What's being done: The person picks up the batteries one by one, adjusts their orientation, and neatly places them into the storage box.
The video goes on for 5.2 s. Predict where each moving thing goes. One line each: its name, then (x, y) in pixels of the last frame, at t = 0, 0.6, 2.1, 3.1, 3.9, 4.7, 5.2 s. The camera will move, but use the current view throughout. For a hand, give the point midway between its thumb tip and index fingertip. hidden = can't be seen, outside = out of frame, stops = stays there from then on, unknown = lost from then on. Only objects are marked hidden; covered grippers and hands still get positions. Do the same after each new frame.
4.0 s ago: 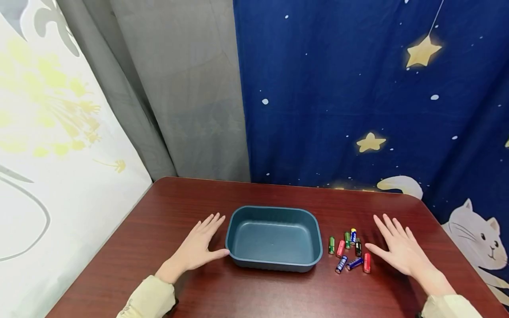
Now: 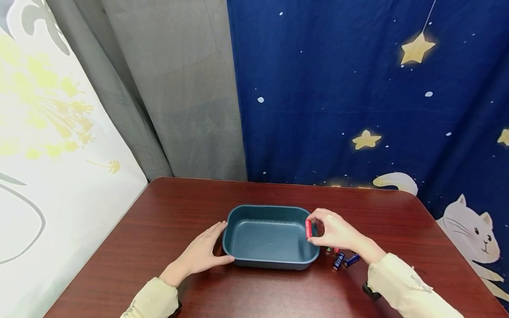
red battery: (309, 229) (281, 231) (245, 235) (237, 238) stops
right hand: (303, 232) (275, 234) (239, 237) (231, 243) (231, 236) (255, 225) (283, 220)

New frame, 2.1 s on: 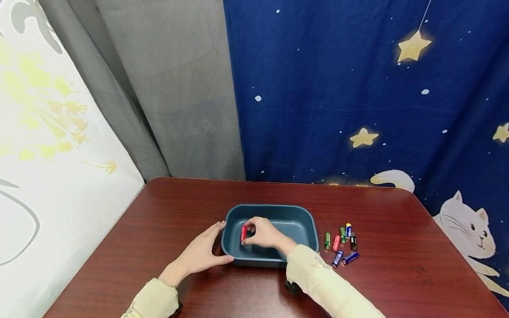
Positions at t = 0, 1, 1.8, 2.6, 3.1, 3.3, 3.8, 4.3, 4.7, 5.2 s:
red battery: (243, 234) (236, 238) stops
right hand: (237, 237) (230, 242) (230, 235) (254, 224) (281, 219) (295, 218) (326, 220) (344, 238) (354, 253) (349, 261)

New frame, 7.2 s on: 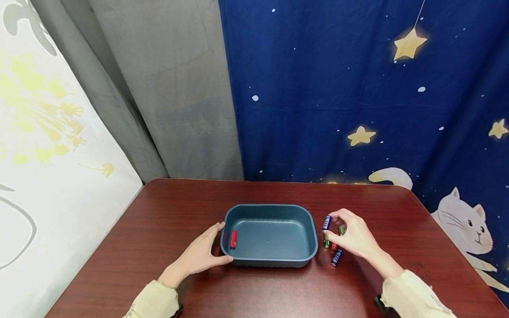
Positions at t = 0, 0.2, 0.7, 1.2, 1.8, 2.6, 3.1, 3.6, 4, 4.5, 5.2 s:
blue battery: (327, 223) (313, 217) (279, 215) (258, 222) (245, 234) (239, 238) stops
right hand: (323, 227) (308, 221) (275, 218) (254, 224) (241, 237) (235, 240) (232, 241) (236, 228) (256, 220) (298, 211) (349, 230)

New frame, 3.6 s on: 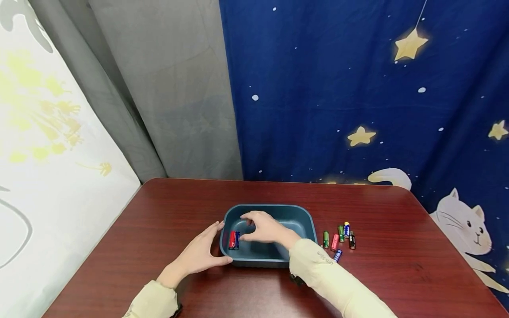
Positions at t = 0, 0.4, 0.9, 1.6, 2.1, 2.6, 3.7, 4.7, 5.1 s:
black battery: (352, 241) (352, 241) (352, 241) (352, 241) (353, 241) (353, 240) (332, 227) (277, 221) (261, 227)
right hand: (236, 229) (256, 220) (298, 212) (349, 231) (348, 241) (349, 242) (328, 228) (271, 221) (255, 227)

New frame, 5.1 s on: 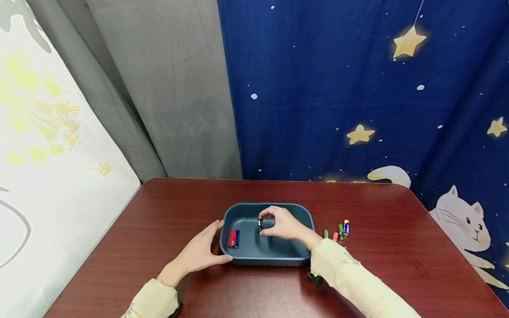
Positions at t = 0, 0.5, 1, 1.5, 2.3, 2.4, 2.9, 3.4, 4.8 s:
black battery: (260, 225) (248, 232) (242, 238) stops
right hand: (255, 226) (243, 234) (236, 240) (235, 241) (239, 229) (241, 227) (264, 212) (298, 213) (331, 258)

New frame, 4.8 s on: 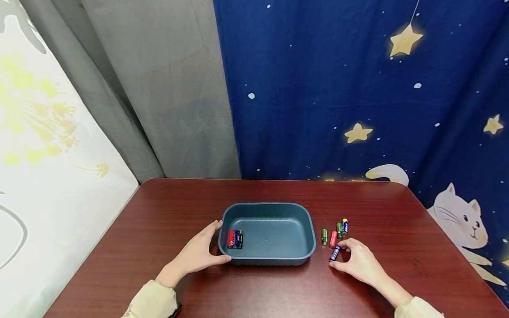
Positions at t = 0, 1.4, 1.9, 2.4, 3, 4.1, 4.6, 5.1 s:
blue battery: (335, 254) (335, 245) (323, 224) (298, 217) (274, 218) (248, 230) (246, 239) (244, 239)
right hand: (329, 257) (330, 248) (318, 227) (293, 219) (269, 220) (243, 232) (240, 240) (240, 239)

